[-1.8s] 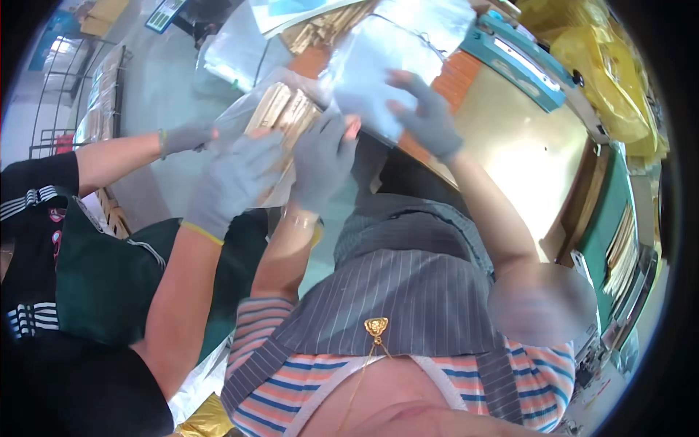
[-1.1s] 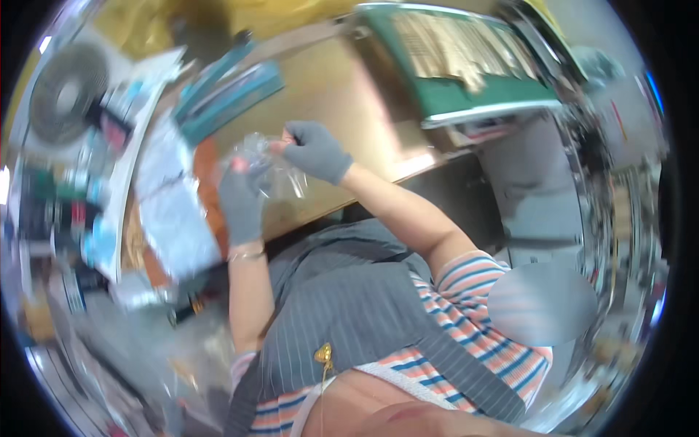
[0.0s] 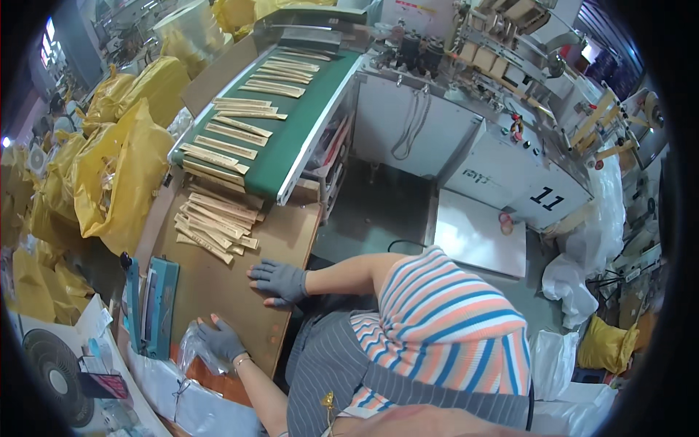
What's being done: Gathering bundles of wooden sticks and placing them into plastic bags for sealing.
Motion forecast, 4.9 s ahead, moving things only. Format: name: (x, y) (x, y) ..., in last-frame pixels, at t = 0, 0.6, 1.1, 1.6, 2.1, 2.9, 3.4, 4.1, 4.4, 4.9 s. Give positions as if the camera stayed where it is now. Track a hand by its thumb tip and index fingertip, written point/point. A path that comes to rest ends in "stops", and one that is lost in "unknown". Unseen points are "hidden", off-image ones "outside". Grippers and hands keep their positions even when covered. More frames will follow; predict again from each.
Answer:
bundle of paper-wrapped wooden sticks: (216, 225) (216, 225) (216, 225) (216, 225) (216, 225) (216, 225) (216, 221) (168, 267) (194, 307) (269, 339)
clear plastic bag: (200, 347) (197, 349) (198, 349) (197, 349) (196, 351) (196, 348) (195, 275) (153, 323) (169, 328) (185, 346)
left hand: (212, 317)/(197, 320) (211, 319)/(197, 321) (210, 319)/(197, 320) (208, 320)/(195, 321) (209, 322)/(196, 324) (210, 315)/(200, 318) (197, 224)/(190, 245) (191, 292)/(153, 280) (222, 313)/(185, 295) (196, 338)/(187, 333)
right hand: (267, 303)/(253, 284) (268, 305)/(254, 285) (268, 304)/(254, 285) (267, 305)/(252, 287) (268, 307)/(252, 288) (279, 84)/(297, 75) (194, 198)/(212, 182) (188, 285)/(159, 251) (193, 328)/(162, 289) (207, 323)/(200, 330)

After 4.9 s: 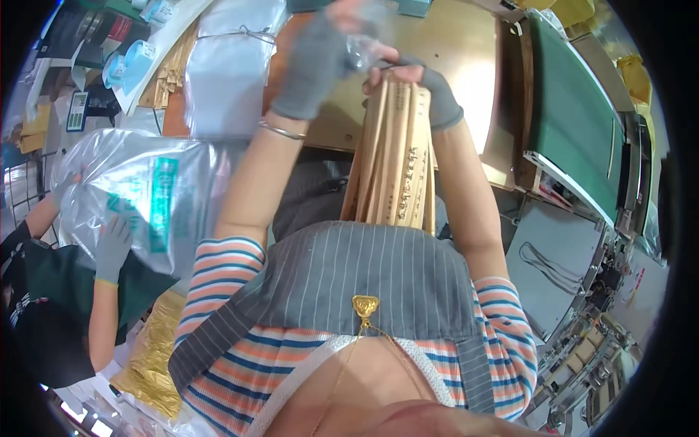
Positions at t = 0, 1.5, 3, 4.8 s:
bundle of paper-wrapped wooden sticks: (393, 153) (460, 64) (360, 43) (357, 70)
clear plastic bag: (366, 38) (470, 58) (360, 39) (355, 66)
left hand: (385, 56)/(389, 43) (446, 11)/(440, 13) (353, 13)/(348, 15) (374, 19)/(377, 7)
right hand: (406, 69)/(382, 56) (514, 35)/(532, 12) outside (405, 121)/(428, 98)

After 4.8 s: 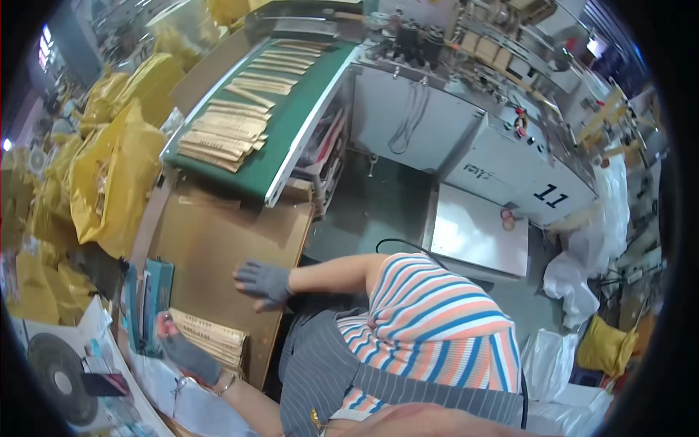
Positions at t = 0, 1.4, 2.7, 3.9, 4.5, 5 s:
bundle of paper-wrapped wooden sticks: (208, 339) (190, 348) stops
clear plastic bag: (205, 339) (189, 348) stops
clear plastic bag: hidden (189, 321) (142, 270) outside hidden hidden
left hand: (169, 325)/(161, 315) (200, 288)/(188, 295) (195, 253)/(170, 249) outside outside outside
right hand: (250, 307)/(234, 282) (200, 234)/(201, 222) (488, 51)/(483, 55) outside outside (550, 31)/(542, 30)

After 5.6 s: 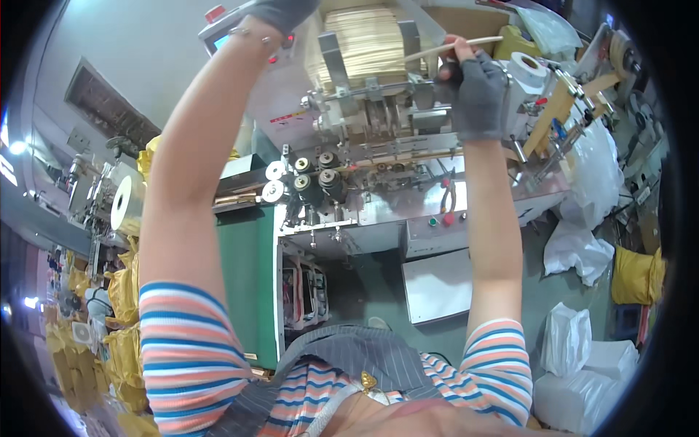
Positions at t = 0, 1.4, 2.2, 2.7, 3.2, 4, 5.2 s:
bundle of paper-wrapped wooden sticks: (259, 387) (259, 387) (262, 408) (276, 427) outside (325, 425) (292, 427)
clear plastic bag: hidden outside (263, 422) (270, 432) outside (319, 422) (288, 419)
left hand: outside (275, 427)/(270, 431) (263, 406)/(256, 403) (292, 422)/(273, 416) outside/(279, 436) (339, 427)/(338, 431) (280, 432)/(276, 431)
right hand: (471, 47)/(457, 43) (188, 375)/(188, 360) (258, 405)/(256, 400) (281, 433)/(262, 417) (290, 433)/(289, 435) (346, 417)/(339, 408) (280, 418)/(277, 416)

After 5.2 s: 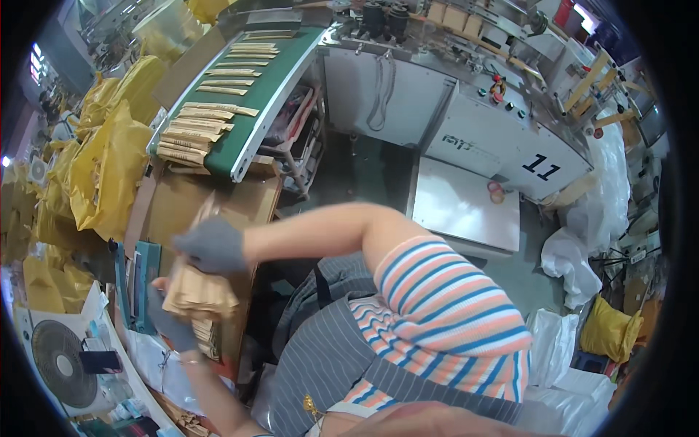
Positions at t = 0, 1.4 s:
bundle of paper-wrapped wooden sticks: (201, 282) (179, 311)
clear plastic bag: (201, 268) (173, 306)
left hand: (178, 290)/(173, 289) (165, 303)/(159, 296)
right hand: (191, 254)/(187, 250) (124, 268)/(124, 258)

